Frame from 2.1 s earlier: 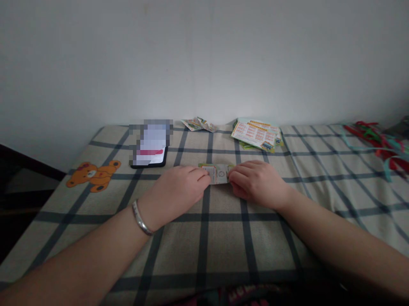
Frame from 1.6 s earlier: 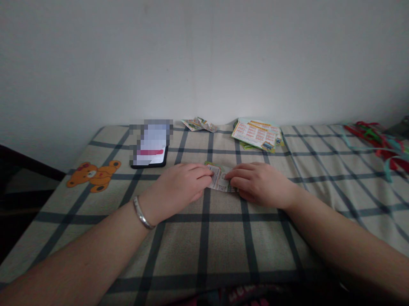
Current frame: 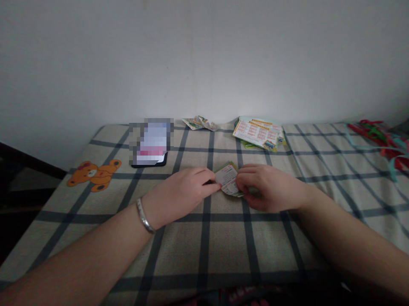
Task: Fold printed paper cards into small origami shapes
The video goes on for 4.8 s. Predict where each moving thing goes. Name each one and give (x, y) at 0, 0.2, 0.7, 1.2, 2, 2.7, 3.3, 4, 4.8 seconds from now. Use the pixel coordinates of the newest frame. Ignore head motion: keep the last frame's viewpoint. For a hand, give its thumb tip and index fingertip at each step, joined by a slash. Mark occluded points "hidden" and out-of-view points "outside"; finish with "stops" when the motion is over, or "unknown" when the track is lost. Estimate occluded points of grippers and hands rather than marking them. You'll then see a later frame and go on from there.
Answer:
left hand: (209, 191)/(220, 188) (209, 188)/(219, 187) (204, 183)/(215, 182) (204, 180)/(211, 173) (206, 182)/(213, 172) (213, 182)/(217, 172) (215, 182)/(216, 176) (212, 175)/(214, 168) (216, 175)/(212, 169)
right hand: (248, 196)/(243, 197) (247, 192)/(242, 192) (232, 180)/(229, 176) (228, 175)/(225, 174) (227, 187)/(217, 175) (226, 192)/(218, 175) (223, 194)/(216, 179) (227, 179)/(232, 170) (227, 178)/(229, 168)

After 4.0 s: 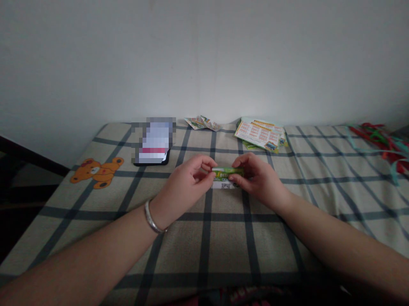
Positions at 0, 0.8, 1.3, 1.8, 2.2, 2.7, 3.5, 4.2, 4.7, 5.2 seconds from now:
left hand: (214, 175)/(216, 168) (218, 174)/(214, 168) (218, 173)/(215, 171) (213, 168)/(209, 168) (215, 173)/(211, 172) (213, 172)/(213, 168) (214, 173)/(210, 174) (213, 175)/(208, 176) (213, 181)/(217, 183) (207, 192)/(219, 185)

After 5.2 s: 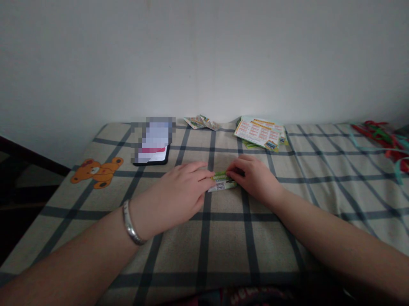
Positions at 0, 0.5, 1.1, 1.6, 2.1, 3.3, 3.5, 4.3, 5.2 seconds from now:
left hand: (205, 192)/(218, 184) (201, 192)/(216, 185) (200, 196)/(211, 192) (197, 195)/(210, 191) (197, 199)/(212, 195) (202, 196)/(209, 198) (202, 195)/(209, 197) (198, 200)/(207, 198) (198, 194)/(205, 198)
right hand: (229, 173)/(229, 175) (224, 187)/(221, 181) (223, 196)/(216, 193) (224, 194)/(216, 192) (226, 194)/(217, 192) (232, 193)/(229, 195) (236, 191)/(233, 194) (235, 194)/(228, 195) (240, 192)/(234, 197)

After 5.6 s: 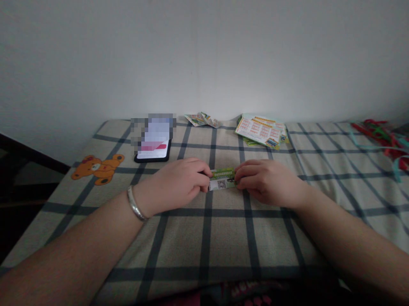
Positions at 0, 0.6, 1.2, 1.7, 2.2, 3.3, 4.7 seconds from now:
small green and white folded paper card: (222, 178) (222, 178) (227, 167) (225, 175) (224, 174) (225, 173) (223, 170)
left hand: (199, 182)/(205, 193) (212, 184)/(211, 169) (220, 182)/(221, 179) (211, 177)/(220, 171) (215, 182)/(220, 180) (222, 193)/(228, 189) (224, 195)/(231, 186)
right hand: (247, 185)/(241, 194) (232, 186)/(228, 167) (242, 173)/(239, 173) (242, 180)/(236, 180) (237, 193)/(233, 194) (240, 181)/(236, 180) (233, 171)/(234, 170)

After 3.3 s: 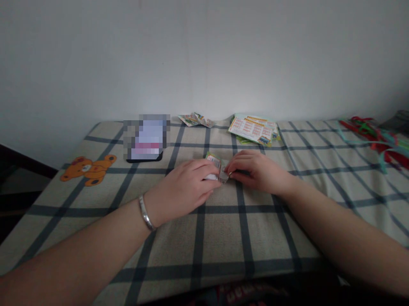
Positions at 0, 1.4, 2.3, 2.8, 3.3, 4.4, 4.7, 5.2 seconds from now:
left hand: (213, 189)/(220, 185) (216, 190)/(223, 182) (213, 188)/(222, 177) (215, 188)/(222, 178) (211, 190)/(221, 177) (208, 195)/(222, 178) stops
right hand: (231, 176)/(228, 176) (225, 168)/(227, 166) (229, 169)/(223, 170) (228, 170)/(223, 171) (230, 175)/(222, 175) (237, 171)/(231, 171) (240, 168)/(234, 169) (241, 166)/(236, 167)

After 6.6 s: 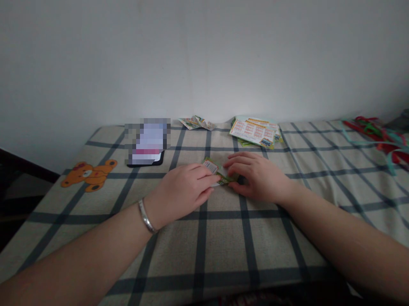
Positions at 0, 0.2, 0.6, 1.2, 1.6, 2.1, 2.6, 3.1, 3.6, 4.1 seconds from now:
small green and white folded paper card: (217, 173) (217, 173) (216, 174) (218, 174) (221, 173) (217, 167) (223, 175) (226, 180) (222, 174) (221, 176)
left hand: (212, 189)/(218, 182) (211, 189)/(216, 183) (213, 190)/(210, 188) (216, 187)/(214, 185) (210, 178)/(211, 181) (207, 175)/(212, 151) (210, 176)/(207, 149) (213, 188)/(223, 184) (210, 185)/(218, 181) (209, 182)/(216, 177)
right hand: (231, 183)/(227, 177) (230, 181)/(227, 177) (226, 185)/(225, 178) (228, 183)/(228, 182) (228, 178)/(224, 173) (229, 172)/(232, 170) (229, 166)/(233, 165) (231, 169)/(227, 167) (239, 171)/(230, 170) (232, 185)/(227, 185)

